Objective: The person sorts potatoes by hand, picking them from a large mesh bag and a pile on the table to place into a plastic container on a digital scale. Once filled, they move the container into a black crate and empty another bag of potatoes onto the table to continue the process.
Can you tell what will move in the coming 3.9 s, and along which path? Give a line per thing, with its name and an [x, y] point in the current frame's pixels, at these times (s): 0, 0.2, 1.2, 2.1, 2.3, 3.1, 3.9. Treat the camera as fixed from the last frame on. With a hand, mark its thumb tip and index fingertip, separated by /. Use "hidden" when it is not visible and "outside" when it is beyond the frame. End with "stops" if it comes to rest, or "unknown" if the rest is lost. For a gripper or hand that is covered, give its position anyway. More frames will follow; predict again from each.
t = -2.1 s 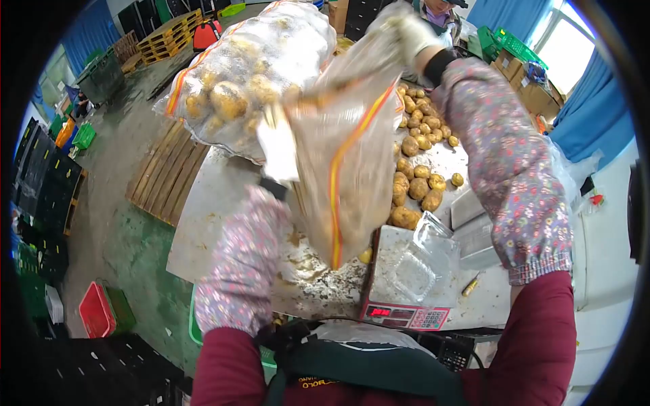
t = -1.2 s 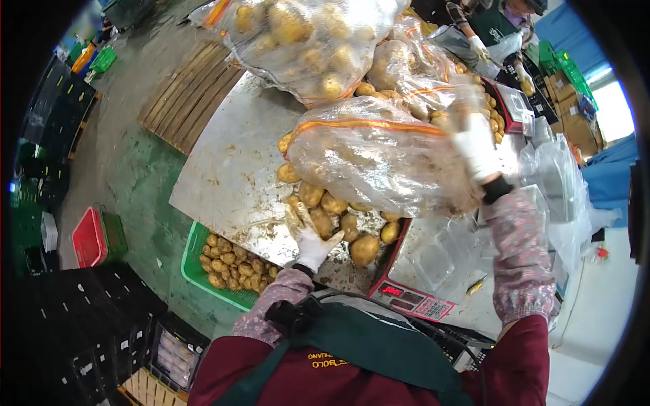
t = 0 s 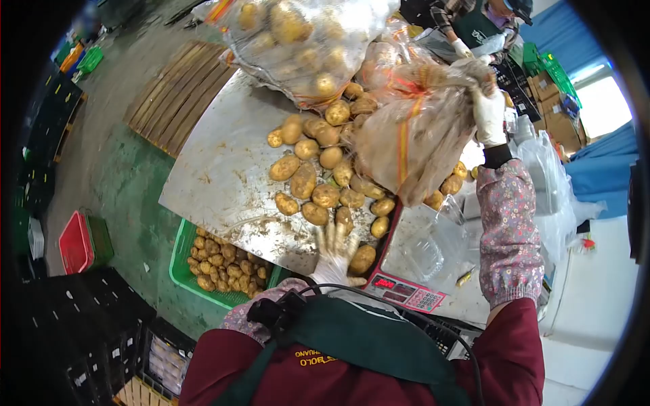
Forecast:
white mesh sack with orange stripe: [416, 137] [467, 114] [548, 93] [440, 60] [331, 59] outside outside
left hand: [365, 278]/[355, 233] [367, 256]/[377, 235] [490, 129]/[501, 127] unknown
right hand: [472, 81]/[472, 71] [537, 68]/[536, 62] unknown

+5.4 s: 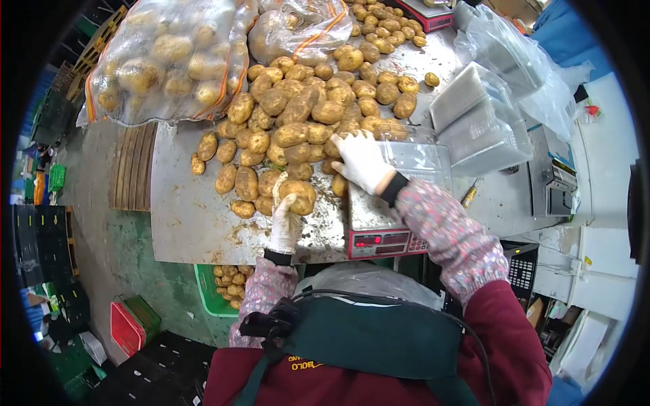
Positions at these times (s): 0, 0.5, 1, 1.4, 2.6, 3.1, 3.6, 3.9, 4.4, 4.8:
large round potato: [298, 196] [269, 205] [282, 215] [282, 241] [332, 217] [414, 199] [397, 187] [403, 193] stops
small brown oval potato: hidden hidden hidden [392, 104] [432, 202] [455, 209] [421, 197] [424, 202] stops
large oval potato: hidden hidden hidden hidden [272, 182] [272, 182] [272, 182] [272, 182] [273, 176] [296, 200]
oblong yellow-brown potato: hidden [353, 118] [372, 124] [367, 103] hidden hidden hidden hidden hidden hidden
left hand: [293, 193]/[290, 180] [245, 189]/[265, 181] [261, 199]/[275, 190] [255, 230]/[279, 216] [321, 218]/[330, 199] [427, 200]/[426, 187] [410, 195]/[413, 174] [291, 213]/[288, 205] [279, 179]/[260, 170] [271, 190]/[289, 189]
right hand: [338, 164]/[339, 142] [364, 95]/[347, 101] [369, 126]/[374, 113] [372, 101]/[375, 102] [435, 180]/[416, 183] [464, 190]/[449, 185] [428, 195]/[422, 183] [446, 196]/[444, 184] [336, 220]/[323, 212] [299, 219]/[300, 176]

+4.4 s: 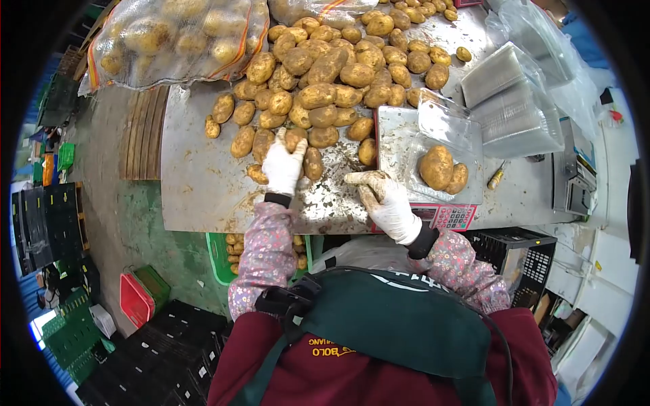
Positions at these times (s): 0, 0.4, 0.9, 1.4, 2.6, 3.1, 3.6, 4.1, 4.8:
small brown oval potato: [457, 178] [457, 178] [457, 178] [465, 177] [357, 170] [362, 165] [355, 169] [356, 169] [360, 167]
large oval potato: [296, 139] [322, 165] [466, 143] [499, 174] [459, 178] stops
medium brown potato: [323, 136] [323, 136] [323, 136] [323, 136] [323, 136] [323, 136] [323, 136] [323, 136] [422, 178]
left hand: [303, 142]/[281, 132] [295, 152]/[314, 153] [312, 142]/[316, 140] [460, 187]/[469, 163] [348, 176]/[347, 145] [417, 117]/[422, 116] [345, 174]/[335, 151] [342, 159]/[338, 155] [425, 157]/[428, 152]
right hand: [367, 189]/[354, 179] [327, 186]/[331, 137] [483, 147]/[471, 136] [520, 179]/[509, 167] [500, 201]/[512, 192] [485, 204]/[476, 200] [474, 202]/[469, 196] [485, 201]/[483, 194] [454, 200]/[467, 158]

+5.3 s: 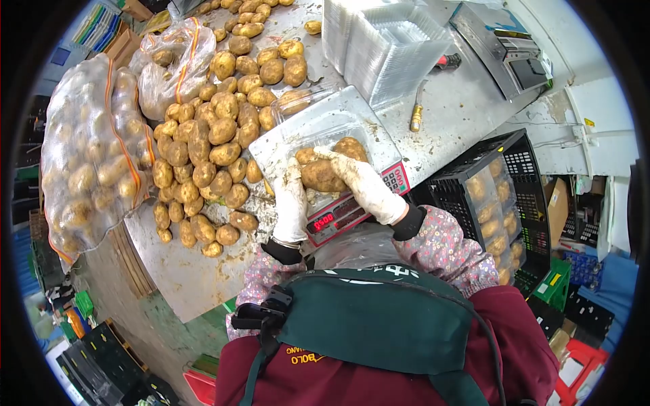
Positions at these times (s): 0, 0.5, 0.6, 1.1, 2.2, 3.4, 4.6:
clear plastic clamshell container: [323, 137] [323, 137] [323, 137] [322, 154] [348, 148] [500, 188] hidden
large round potato: [308, 157] [319, 171] [318, 175] [317, 181] [337, 150] hidden hidden
large oval potato: [350, 151] [351, 168] [348, 169] [350, 165] [386, 165] hidden hidden
medium brown potato: [323, 176] [343, 142] [340, 140] [324, 150] [359, 127] hidden hidden
long golden potato: [202, 228] [202, 228] [202, 228] [202, 228] hidden hidden [188, 233]
left hand: [292, 163]/[298, 157] [330, 177]/[313, 149] [333, 180]/[310, 150] [263, 143]/[273, 132] [295, 151]/[303, 132] [401, 7]/[402, 5] [208, 229]/[189, 234]
right hand: [332, 172]/[321, 154] [342, 144]/[340, 124] [336, 142]/[340, 118] [350, 134]/[344, 130] [432, 177]/[416, 174] [516, 174]/[506, 181] [245, 257]/[233, 251]

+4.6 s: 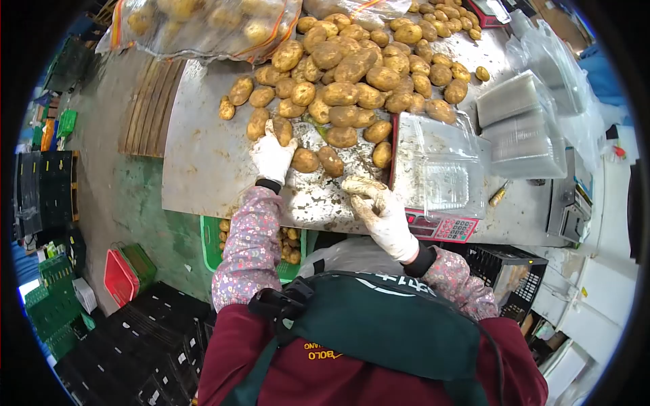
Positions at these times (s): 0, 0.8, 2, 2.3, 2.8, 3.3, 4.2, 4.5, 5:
long golden potato: [281, 129] [258, 178] [438, 183] [430, 183] [435, 180] stops
muddy oval potato: [305, 160] hidden [305, 157] [286, 166] [289, 172] [300, 181] [307, 193] stops
elongated potato: [258, 124] [258, 124] [258, 124] [258, 124] [258, 124] [258, 124] [291, 156] [298, 156] [303, 169]
left hand: [291, 141]/[265, 129] [236, 175]/[263, 168] [311, 168]/[307, 146] [267, 156]/[292, 149] [277, 158]/[295, 154] [287, 168]/[299, 172] [252, 144]/[278, 148] [283, 157]/[286, 147] [273, 162]/[286, 157]
right hand: [358, 202]/[351, 187] [264, 176]/[260, 153] [452, 154]/[444, 157] [445, 153]/[444, 155] [375, 159]/[375, 150] [305, 166]/[301, 164] [299, 169]/[292, 143] [296, 172]/[290, 145] [304, 180]/[296, 161]

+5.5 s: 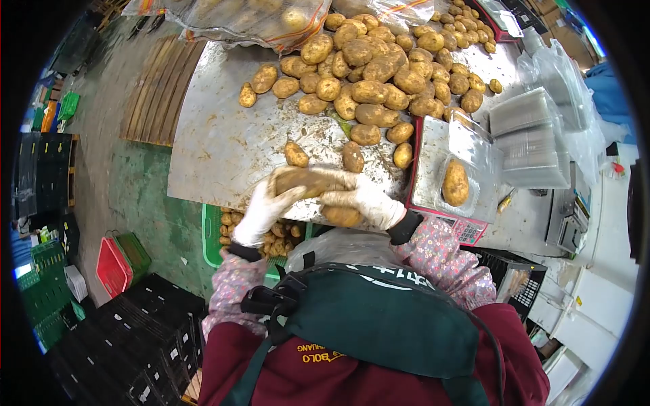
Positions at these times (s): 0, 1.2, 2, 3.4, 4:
muddy oval potato: [342, 213] [372, 205] [479, 197] stops
small tapered potato: [296, 154] [257, 195] hidden hidden hidden
roundish brown potato: [365, 134] [365, 134] [365, 134] [370, 181] [362, 180]
left hand: [301, 190]/[299, 175] [265, 200]/[256, 175] [335, 123]/[332, 98] [385, 177]/[378, 137] [378, 158]/[384, 163]
right hand: [328, 197]/[318, 176] [364, 188]/[359, 182] [488, 183]/[488, 174] [414, 170]/[392, 174] [408, 208]/[425, 168]

